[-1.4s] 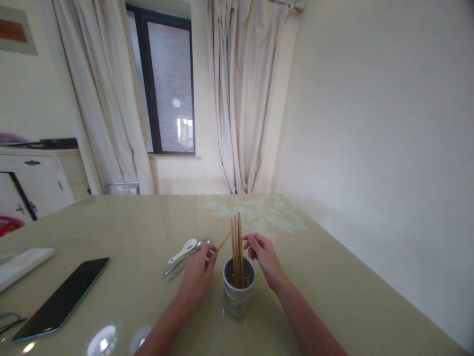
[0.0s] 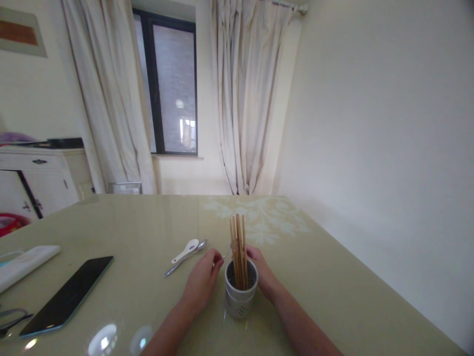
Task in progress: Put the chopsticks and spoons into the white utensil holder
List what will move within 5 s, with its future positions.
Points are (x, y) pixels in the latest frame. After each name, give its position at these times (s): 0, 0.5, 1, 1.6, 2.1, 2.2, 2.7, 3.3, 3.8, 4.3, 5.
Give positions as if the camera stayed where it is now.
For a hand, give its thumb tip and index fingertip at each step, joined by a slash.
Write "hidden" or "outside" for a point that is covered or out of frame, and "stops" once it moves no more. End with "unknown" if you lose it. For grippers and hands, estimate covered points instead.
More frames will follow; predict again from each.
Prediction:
small metal spoon: (224, 257) (281, 235) (251, 252) (246, 252) (246, 249) (246, 249) (247, 250) stops
large metal spoon: (186, 257) (186, 257) (201, 259) (192, 238) (217, 253) (222, 256) (227, 263) stops
left hand: (220, 258)/(221, 265) (191, 256)/(197, 252) (195, 259)/(197, 262) (196, 236)/(189, 236) (222, 249)/(211, 235) (223, 250)/(213, 237) (229, 254)/(230, 254) (231, 256)/(228, 245) (236, 260)/(234, 241) (238, 263)/(234, 244) (239, 264)/(238, 250)
right hand: (236, 248)/(234, 257) (296, 221)/(295, 226) (257, 234)/(257, 234) (246, 240)/(247, 242) (247, 239)/(248, 244) (246, 240)/(248, 244) (246, 240)/(248, 245) (240, 247)/(248, 243) (241, 246)/(244, 251) (242, 246)/(249, 254) (241, 246)/(246, 254)

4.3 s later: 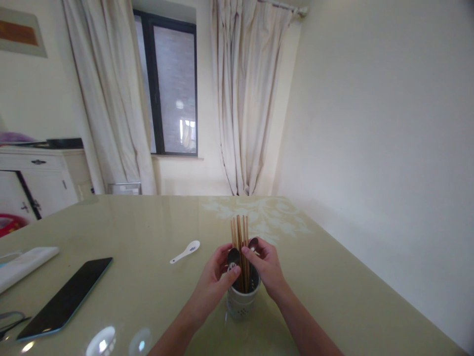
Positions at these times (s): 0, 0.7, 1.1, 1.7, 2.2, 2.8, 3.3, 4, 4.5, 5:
white utensil holder: (243, 296) (243, 296) (243, 296) (243, 296) (243, 296) (239, 288) (241, 280) (265, 259) (295, 244) (297, 244)
small metal spoon: (253, 250) (252, 251) (252, 251) (324, 231) stops
large metal spoon: (234, 264) (232, 265) (232, 265) (307, 228) stops
white ceramic spoon: (187, 251) (187, 251) (187, 251) (190, 249) (252, 261) (268, 257) (249, 277) (301, 238) stops
left hand: (239, 264)/(235, 245) (240, 266)/(239, 251) (239, 266)/(237, 248) (184, 252)/(187, 252) (226, 278)/(237, 270) (253, 292)/(222, 244) (252, 298)/(243, 260) (247, 294)/(239, 264) (245, 291)/(240, 268) (247, 295)/(248, 271)
right hand: (242, 247)/(250, 255) (241, 247)/(247, 256) (241, 247)/(246, 254) (270, 232)/(253, 242) (257, 271)/(252, 252) (273, 239)/(266, 234) (250, 256)/(253, 250) (256, 251)/(274, 239) (280, 231)/(303, 230) (233, 276)/(236, 250)

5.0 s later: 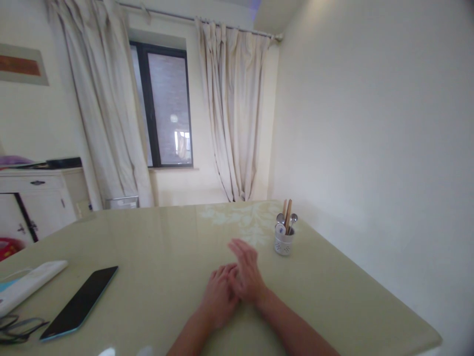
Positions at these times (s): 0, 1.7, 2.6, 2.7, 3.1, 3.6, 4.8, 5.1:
white utensil holder: (284, 241) (284, 241) (284, 241) (284, 241) (271, 241) (226, 275) (219, 291) (219, 290)
bundle of wooden chopsticks: (287, 218) (287, 218) (287, 218) (287, 218) (287, 218) (287, 218) (218, 259) (218, 262)
right hand: (228, 272)/(230, 250) (216, 281)/(213, 278) (275, 235)/(298, 238) (274, 235)/(297, 233) (265, 239)/(275, 236) (219, 282)/(230, 263) (212, 304)/(219, 277) (212, 304)/(218, 274)

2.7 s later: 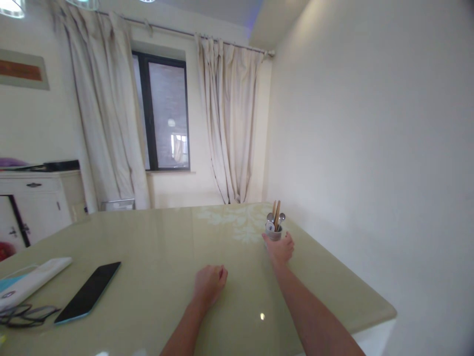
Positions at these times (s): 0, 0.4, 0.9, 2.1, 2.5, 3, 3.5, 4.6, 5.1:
white utensil holder: (273, 237) (262, 238) (221, 268) (214, 281) (214, 281) (214, 281) (214, 281) (215, 278) (215, 256)
bundle of wooden chopsticks: (276, 217) (276, 217) (276, 217) (213, 248) (214, 250) (209, 246) (208, 238) (178, 257) (189, 262)
left hand: (223, 266)/(222, 282) (220, 260)/(214, 276) (192, 251)/(192, 269) (225, 240)/(220, 250) (225, 244)/(222, 251) (218, 230)/(221, 244) (216, 214)/(217, 222) (185, 247)/(182, 246) (203, 256)/(201, 252)
right hand: (265, 233)/(285, 232) (256, 237)/(265, 234) (214, 275)/(225, 257) (208, 293)/(214, 269) (208, 292)/(213, 267) (209, 291)/(216, 268) (210, 290)/(217, 268) (210, 288)/(217, 266) (208, 262)/(220, 248)

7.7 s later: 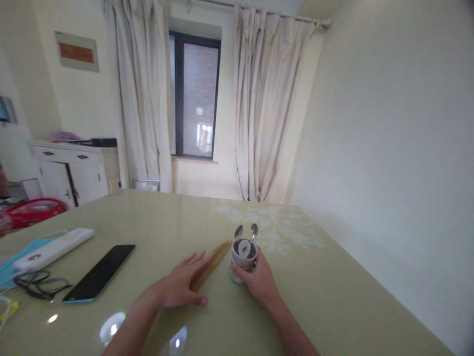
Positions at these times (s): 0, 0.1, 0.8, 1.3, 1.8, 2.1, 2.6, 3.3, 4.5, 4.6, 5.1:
white utensil holder: (243, 262) (243, 260) (248, 265) (245, 277) (247, 285) stops
small metal spoon: (253, 235) (253, 235) (253, 235) (253, 235) (260, 242) (267, 254) (260, 241) (206, 239) (213, 249) (206, 254) (206, 254)
large metal spoon: (238, 235) (238, 235) (238, 235) (238, 235) (238, 235) (238, 235) (238, 235) (238, 235) (252, 247) (247, 249) (239, 254)
left hand: (206, 301)/(211, 256) (212, 295)/(214, 258) (217, 279)/(221, 268) (212, 254)/(216, 259) (223, 242)/(232, 248) (237, 250)/(239, 253) (227, 246)/(228, 244) (199, 246)/(199, 250) (198, 256)/(200, 259) (199, 256)/(201, 259) (231, 262)/(237, 259)
right hand: (234, 265)/(242, 249) (235, 263)/(243, 248) (234, 272)/(242, 248) (231, 291)/(237, 256) (255, 249)/(248, 250) (261, 242)/(256, 247) (271, 240)/(271, 241) (269, 242)/(256, 246) (262, 242)/(261, 243) (257, 244)/(257, 244) (247, 248)/(246, 247)

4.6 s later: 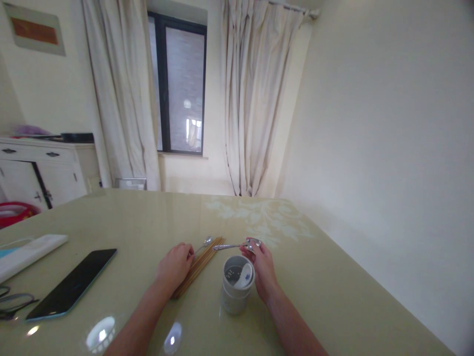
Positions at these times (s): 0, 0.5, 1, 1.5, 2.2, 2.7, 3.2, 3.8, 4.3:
large metal spoon: (237, 246) (228, 251) (193, 242) (193, 250) (200, 243) (190, 251) stops
white ceramic spoon: (245, 276) (245, 276) (245, 276) (245, 276) (244, 279) (240, 275) (237, 273) (265, 241) (233, 252)
left hand: (189, 255)/(191, 258) (223, 259)/(228, 255) (189, 242)/(193, 243) (188, 247)/(192, 248) (201, 237)/(206, 239) (232, 251)/(242, 256) (232, 253)/(242, 257) (218, 249)/(238, 258) (214, 257)/(226, 251)
right hand: (248, 239)/(248, 239) (238, 244)/(237, 243) (251, 238)/(251, 248) (239, 259)/(248, 259) (239, 265)/(249, 263) (239, 263)/(241, 262) (238, 262)/(236, 259) (266, 234)/(267, 234) (241, 246)/(243, 248)

